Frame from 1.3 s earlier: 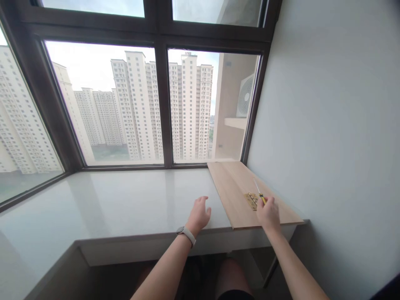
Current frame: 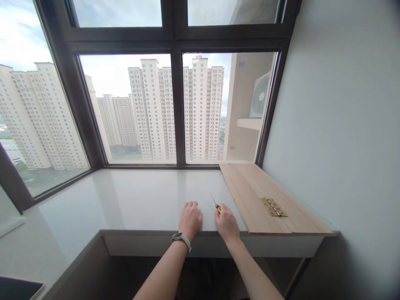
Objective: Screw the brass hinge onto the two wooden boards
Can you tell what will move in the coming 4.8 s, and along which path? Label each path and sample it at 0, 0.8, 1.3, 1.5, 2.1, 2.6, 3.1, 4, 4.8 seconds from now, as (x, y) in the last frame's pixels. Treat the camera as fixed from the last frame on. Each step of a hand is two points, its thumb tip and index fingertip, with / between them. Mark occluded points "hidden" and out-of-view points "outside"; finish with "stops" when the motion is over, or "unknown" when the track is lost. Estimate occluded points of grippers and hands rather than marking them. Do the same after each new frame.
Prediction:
two wooden boards joined by a brass hinge: (262, 197) (262, 197) (262, 197) (263, 197) (261, 197) (244, 197) (225, 198) (208, 196) (208, 196)
yellow and black screwdriver: (217, 206) (270, 200) (285, 202) (291, 202) (310, 204) (290, 203) (266, 206) (243, 203) (245, 203)
left hand: (199, 211)/(199, 207) (200, 210)/(200, 204) (258, 236)/(246, 214) (260, 235)/(247, 214) (258, 232)/(246, 210) (234, 231)/(226, 212) (206, 229)/(202, 213) (186, 225)/(183, 212) (189, 225)/(185, 214)
right hand: (218, 210)/(218, 212) (266, 200)/(267, 208) unknown

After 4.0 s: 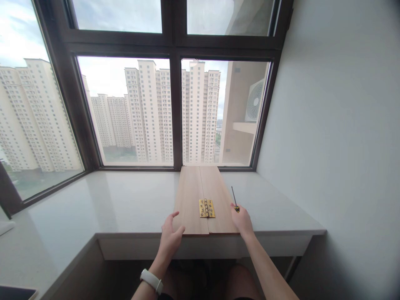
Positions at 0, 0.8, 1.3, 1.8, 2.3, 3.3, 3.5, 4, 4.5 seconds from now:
yellow and black screwdriver: (236, 205) (238, 205) (241, 217) (238, 228) (239, 229) (213, 192) (211, 193) (204, 190) (202, 190)
left hand: (182, 227)/(178, 214) (185, 226)/(181, 216) (190, 238)/(186, 217) (187, 235)/(187, 218) (188, 235)/(187, 217) (198, 211)/(199, 209) stops
right hand: (232, 204)/(230, 209) (233, 203)/(234, 210) (232, 223)/(239, 217) (239, 234)/(235, 222) (238, 234)/(235, 223) (216, 190)/(215, 190) (213, 190)/(212, 190) (200, 185)/(204, 185) (201, 186)/(200, 187)

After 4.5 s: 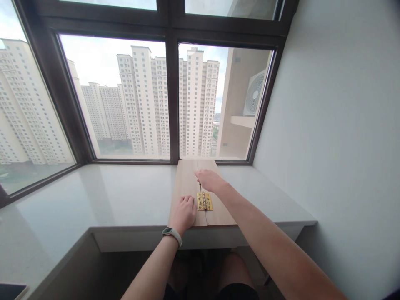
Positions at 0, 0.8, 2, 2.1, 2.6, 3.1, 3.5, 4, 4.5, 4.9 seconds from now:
left hand: (196, 204)/(197, 203) (202, 177)/(208, 174) (203, 177)/(209, 173) stops
right hand: (199, 179)/(198, 180) (203, 186)/(204, 183) (208, 194)/(209, 192) stops

